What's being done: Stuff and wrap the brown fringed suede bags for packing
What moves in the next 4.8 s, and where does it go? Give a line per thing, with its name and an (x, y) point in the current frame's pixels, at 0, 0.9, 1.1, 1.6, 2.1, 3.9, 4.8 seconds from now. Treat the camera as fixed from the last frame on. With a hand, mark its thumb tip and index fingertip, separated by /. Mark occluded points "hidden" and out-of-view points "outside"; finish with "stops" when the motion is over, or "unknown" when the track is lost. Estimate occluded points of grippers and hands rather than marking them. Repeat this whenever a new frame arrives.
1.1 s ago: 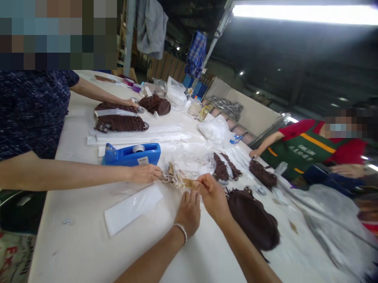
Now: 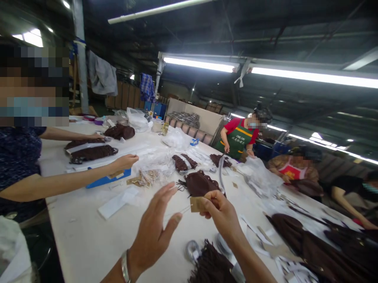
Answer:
brown fringed suede bag: (213, 267) (213, 267) (213, 267) (213, 267) (213, 267) outside outside
brown hang tag with string: (198, 204) outside outside outside outside hidden hidden
left hand: (175, 213)/(173, 196) outside outside outside outside (218, 253)/(219, 259) (218, 265)/(221, 266)
right hand: (204, 198)/(206, 200) outside outside outside outside outside (227, 231)/(226, 233)

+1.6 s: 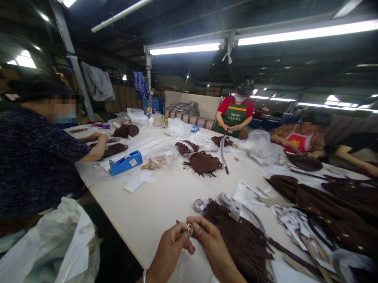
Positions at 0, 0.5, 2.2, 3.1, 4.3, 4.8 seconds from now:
brown fringed suede bag: (239, 240) (239, 240) (234, 205) (233, 213) (237, 209) (229, 224)
brown hang tag with string: (190, 234) (183, 222) hidden hidden hidden hidden
long coiled strap in plastic: (224, 200) (224, 200) (224, 200) (225, 200) (266, 200) (265, 201)
left hand: (190, 230)/(192, 236) (190, 249)/(191, 254) (215, 199)/(217, 203) (219, 211)/(222, 212) (224, 193)/(227, 188) (216, 224)/(217, 218)
right hand: (193, 225)/(190, 223) (198, 233)/(199, 234) (278, 211)/(281, 219) (227, 190)/(226, 192) (268, 198)/(269, 199) (230, 181)/(230, 184)

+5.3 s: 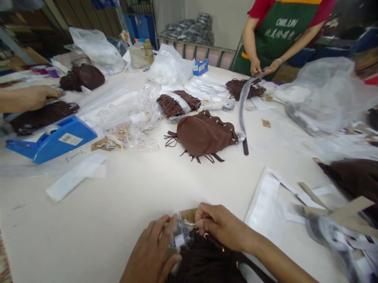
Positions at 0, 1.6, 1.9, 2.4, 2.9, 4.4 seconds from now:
brown hang tag with string: (189, 215) hidden hidden (207, 209) (205, 207) (198, 207)
small coiled strap in plastic: (180, 233) (188, 196) (188, 196) (190, 199) (187, 200) (186, 198)
left hand: (171, 248)/(173, 220) (213, 212)/(210, 223) (210, 216)/(205, 219) (186, 216)/(197, 203) (187, 210)/(193, 207) (184, 208)/(190, 204)
right hand: (204, 223)/(201, 227) (219, 210)/(214, 215) (218, 210)/(213, 212) (217, 215)/(212, 218) (213, 213)/(207, 215) (206, 209)/(204, 213)

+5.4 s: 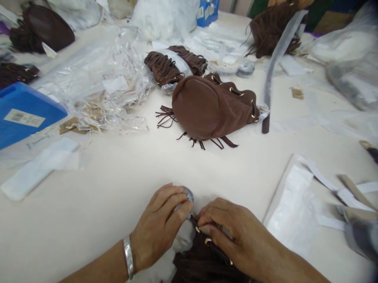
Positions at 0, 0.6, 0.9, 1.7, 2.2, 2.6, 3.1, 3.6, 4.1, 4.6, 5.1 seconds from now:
brown fringed suede bag: (207, 261) (204, 265) (208, 268) outside stops
brown hang tag with string: hidden hidden hidden hidden hidden hidden hidden hidden (221, 215) (223, 215) (209, 217)
left hand: (182, 212)/(192, 206) (187, 242)/(191, 231) (188, 237)/(193, 240) (197, 215)/(198, 217) (198, 220)/(200, 224) (186, 233)/(187, 237) (191, 231)/(195, 221) (189, 232)/(195, 215) (168, 234)/(178, 230) (182, 218)/(189, 199) (215, 234)/(197, 181)
right hand: (209, 229)/(201, 233) (206, 231)/(202, 232) (206, 230)/(200, 232) (211, 221)/(210, 225) (212, 219)/(212, 226) (213, 222)/(196, 222) (222, 227)/(201, 216) (219, 223)/(212, 223) (226, 212)/(218, 214) (235, 211)/(225, 199) (220, 224)/(211, 227)

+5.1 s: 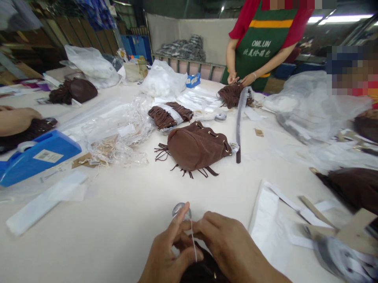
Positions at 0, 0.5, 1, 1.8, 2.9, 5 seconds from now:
brown fringed suede bag: (202, 269) (202, 269) (193, 274) (204, 274) outside outside
brown hang tag with string: (191, 228) (178, 228) (164, 227) (157, 275) (159, 246) (159, 246)
small coiled strap in plastic: (181, 211) (181, 211) (181, 211) (180, 214) (221, 222) (247, 265)
left hand: (197, 246)/(184, 204) (196, 248)/(191, 211) (162, 222)/(165, 233) (160, 231)/(159, 237) (205, 238)/(203, 248) (222, 273)/(215, 278)
right hand: (201, 238)/(195, 242) (200, 242)/(194, 243) (203, 265)/(195, 246) (188, 209)/(180, 207) (207, 229)/(209, 225) outside/(227, 273)

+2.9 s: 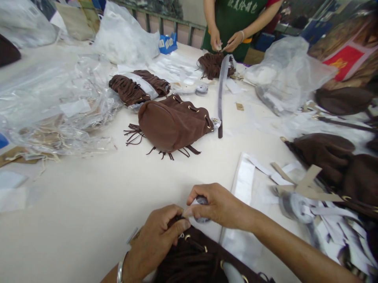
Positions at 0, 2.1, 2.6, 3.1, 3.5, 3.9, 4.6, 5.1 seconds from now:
brown fringed suede bag: (198, 261) outside outside outside outside outside outside outside
small coiled strap in plastic: (201, 209) (228, 242) hidden hidden hidden hidden hidden hidden
long coiled strap in plastic: (294, 206) (294, 206) (294, 206) (294, 206) (294, 206) (294, 206) (281, 207) (265, 262)
left hand: (188, 219)/(186, 228) (205, 251)/(198, 254) unknown
right hand: (189, 211)/(191, 206) (216, 262)/(210, 245) (212, 266)/(212, 270) (338, 273)/(323, 274) outside outside (303, 218)/(303, 211) (298, 275)/(284, 266)

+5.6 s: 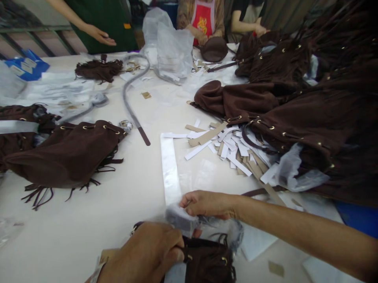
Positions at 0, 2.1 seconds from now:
left hand: (179, 248)/(182, 258) (184, 227)/(183, 223)
right hand: (186, 218)/(180, 213) (193, 207)/(185, 208)

